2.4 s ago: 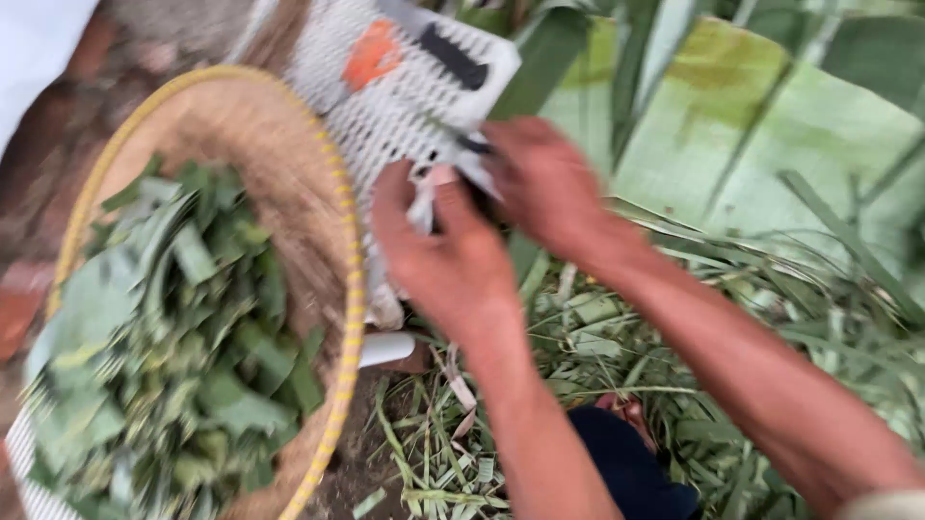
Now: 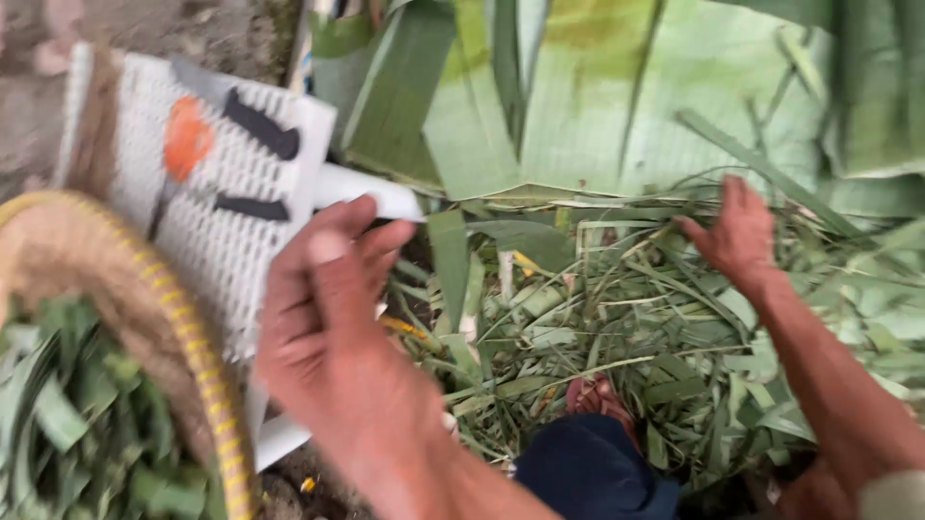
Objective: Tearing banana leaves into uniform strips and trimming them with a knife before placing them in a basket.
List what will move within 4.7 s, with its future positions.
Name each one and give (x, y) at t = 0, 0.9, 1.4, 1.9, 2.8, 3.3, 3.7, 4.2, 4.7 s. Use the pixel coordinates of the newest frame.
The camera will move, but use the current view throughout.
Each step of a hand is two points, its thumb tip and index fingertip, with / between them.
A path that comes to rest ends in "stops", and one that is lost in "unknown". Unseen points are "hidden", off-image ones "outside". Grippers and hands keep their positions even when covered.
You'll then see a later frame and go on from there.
left hand: (323, 244)/(341, 222) (384, 216)/(390, 207) (345, 254)/(345, 236) (314, 307)/(322, 282) (280, 274)/(300, 259) (518, 256)/(512, 233) (613, 232)/(626, 183) (587, 215)/(614, 183) (648, 206)/(657, 177)
right hand: (671, 222)/(715, 172) outside outside (631, 282)/(653, 236) (526, 273)/(534, 236) (904, 314)/outside outside outside unknown

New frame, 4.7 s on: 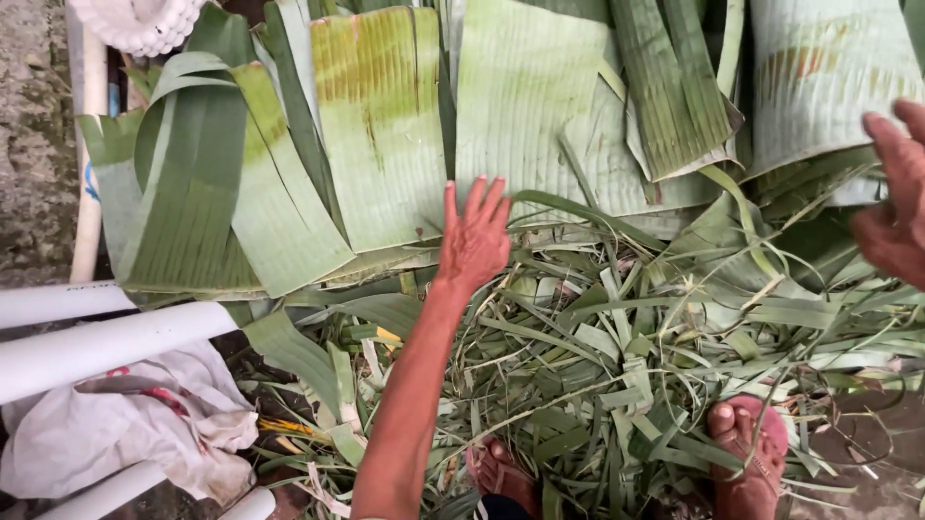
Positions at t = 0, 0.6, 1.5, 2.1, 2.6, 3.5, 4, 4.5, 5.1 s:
pale green banana leaf sheet: (542, 116) (539, 118) (530, 141) (545, 109) (381, 153) (393, 95) (521, 119) (558, 178) (649, 186)
pinkish-brown dried leaf edge: hidden hidden hidden hidden hidden hidden (705, 146) (686, 178) (733, 199)
left hand: (503, 229)/(504, 195) (575, 250)/(573, 229) (515, 239)/(565, 218) (424, 230)/(453, 188) (301, 253)/(361, 276) (231, 184)/(296, 225) (372, 229)/(404, 196) (434, 248)/(458, 226) (573, 218)/(592, 218)

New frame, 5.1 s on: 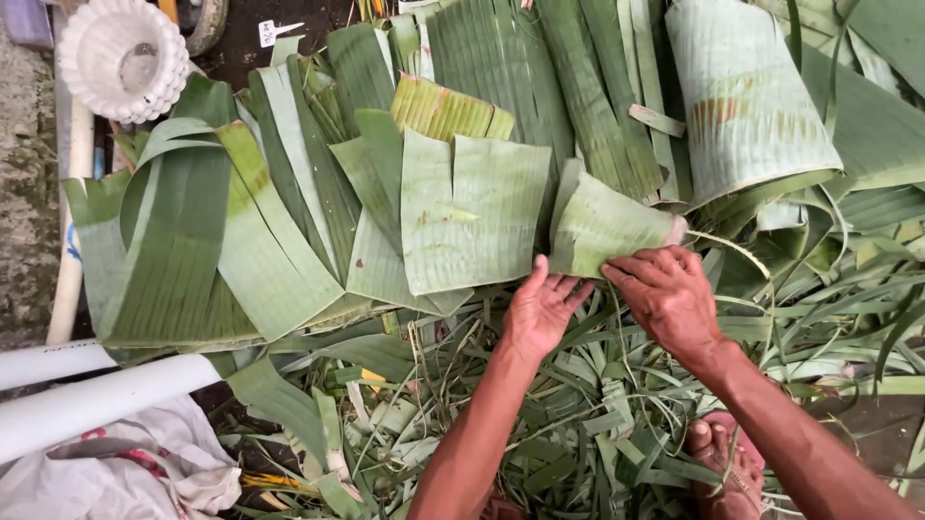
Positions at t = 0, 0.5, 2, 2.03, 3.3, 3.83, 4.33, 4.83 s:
pale green banana leaf sheet: (604, 224) (617, 228) (604, 208) (605, 209) (604, 212) (605, 216) (560, 191) (609, 215)
pinkish-brown dried leaf edge: (676, 231) (694, 245) (676, 217) (678, 218) (669, 227) (669, 228) (620, 377) (619, 402)
left hand: (539, 256)/(557, 256) (574, 261)/(587, 257) (564, 268)/(568, 250) (564, 269)/(568, 250) (581, 280)/(582, 290) (578, 280)/(574, 304) (542, 263)/(545, 279) (584, 277)/(590, 282)
right hand: (620, 278)/(604, 272) (625, 285)/(609, 283) (640, 274)/(635, 274) (641, 273)/(637, 272) (641, 271)/(638, 274) (638, 272)/(645, 283) (613, 366)/(655, 392) (628, 263)/(625, 260)

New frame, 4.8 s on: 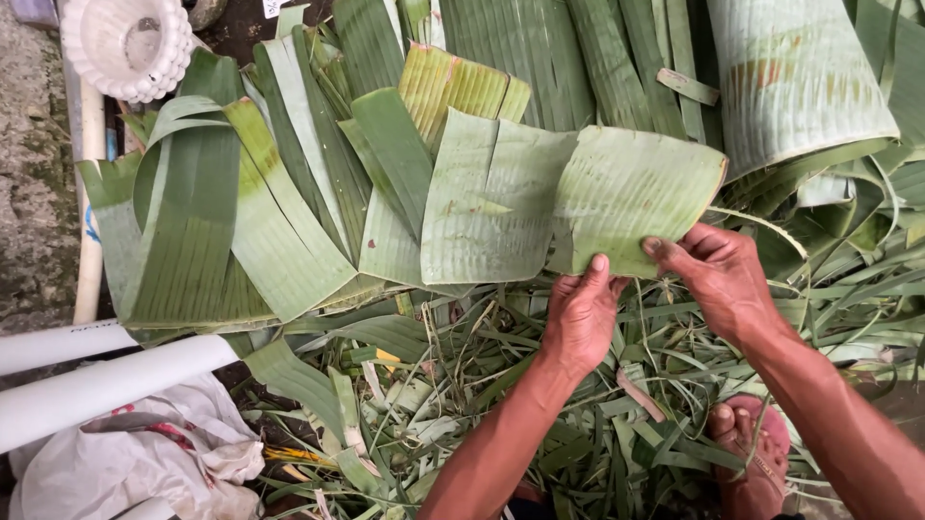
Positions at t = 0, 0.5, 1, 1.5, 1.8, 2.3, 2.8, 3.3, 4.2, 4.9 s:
pale green banana leaf sheet: (633, 199) (632, 201) (627, 198) (630, 199) (631, 197) (633, 183) (633, 193) (639, 192) (644, 187) (615, 189)
left hand: (605, 266)/(611, 272) (604, 270)/(604, 286) (599, 268)/(598, 282) (599, 268)/(598, 289) (602, 269)/(603, 281) (584, 261)/(583, 274) (595, 263)/(588, 291) (601, 264)/(600, 284) (607, 266)/(602, 289) (593, 259)/(595, 261)
right hand: (653, 250)/(649, 248) (662, 252)/(658, 257) (674, 251)/(670, 245) (670, 254)/(669, 251) (672, 252)/(670, 252) (674, 330)/(680, 333) (664, 246)/(659, 246) (657, 245)/(660, 249) (661, 244)/(662, 244) (783, 165)/(727, 194)

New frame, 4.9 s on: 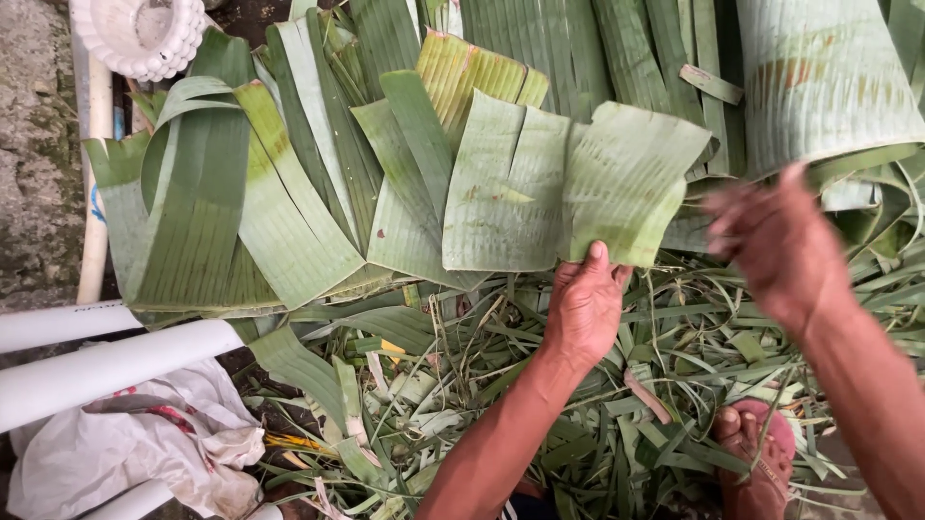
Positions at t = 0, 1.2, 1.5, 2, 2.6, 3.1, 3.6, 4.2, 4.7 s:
pale green banana leaf sheet: (630, 181) (632, 184) (639, 190) (656, 191) (665, 184) (657, 189) (665, 191) (634, 202) (626, 198)
narrow green banana leaf strips: hidden (748, 194) (724, 211) (735, 208) (728, 215) (710, 213) (707, 212) (712, 211) (704, 213)
left hand: (605, 253)/(607, 254) (604, 251)/(604, 254) (616, 256)/(614, 262) (626, 262)/(620, 271) (620, 261)/(617, 253) (613, 262)/(610, 246) (612, 264)/(609, 253) (590, 254)/(590, 251) (590, 248)/(606, 249)
right hand: (805, 159)/(745, 188) (730, 217)/(726, 203) (707, 231)/(700, 213) (672, 245)/(685, 233) (660, 245)/(672, 258) (651, 247)/(664, 237) (671, 235)/(682, 230) (665, 231)/(675, 226) (652, 238)/(663, 250)

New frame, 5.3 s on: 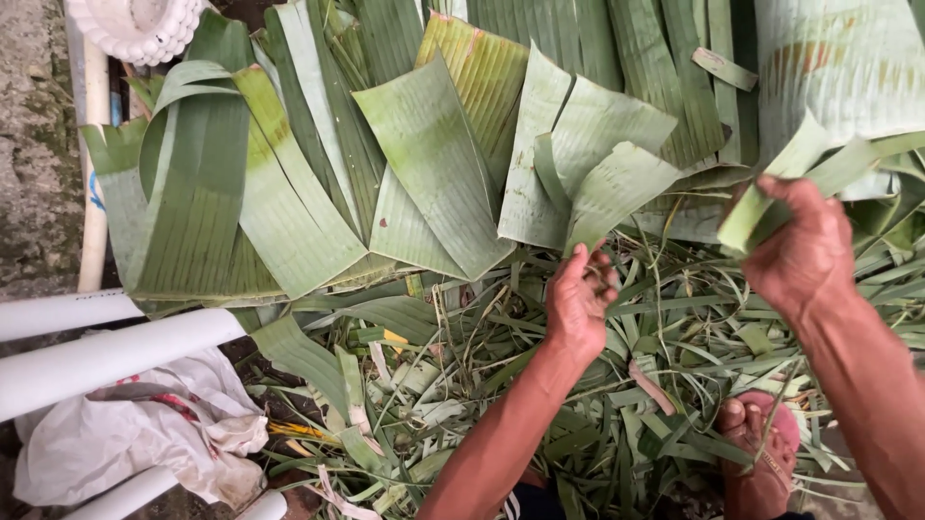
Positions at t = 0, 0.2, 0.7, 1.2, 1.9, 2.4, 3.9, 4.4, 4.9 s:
pale green banana leaf sheet: (617, 189) (638, 190) (650, 195) (674, 185) (679, 176) (676, 177) (653, 187) (639, 190) (613, 170)
narrow green banana leaf strips: (788, 176) (737, 203) (745, 200) (731, 202) (750, 188) (747, 187) (738, 185) (728, 197) (808, 146)
left hand: (581, 247)/(599, 242) (600, 243)/(617, 241) (616, 249)/(635, 246) (625, 252)/(654, 250) (621, 242)/(629, 225) (622, 243)/(632, 224) (596, 241)/(604, 237) (585, 233)/(590, 242) (575, 233)/(581, 240)
right hand: (764, 184)/(771, 170) (720, 214)/(718, 197) (696, 206)/(695, 216) (665, 236)/(675, 240) (677, 223)/(698, 218) (676, 224)/(691, 202) (669, 215)/(686, 218) (669, 216)/(686, 227) (765, 159)/(785, 166)

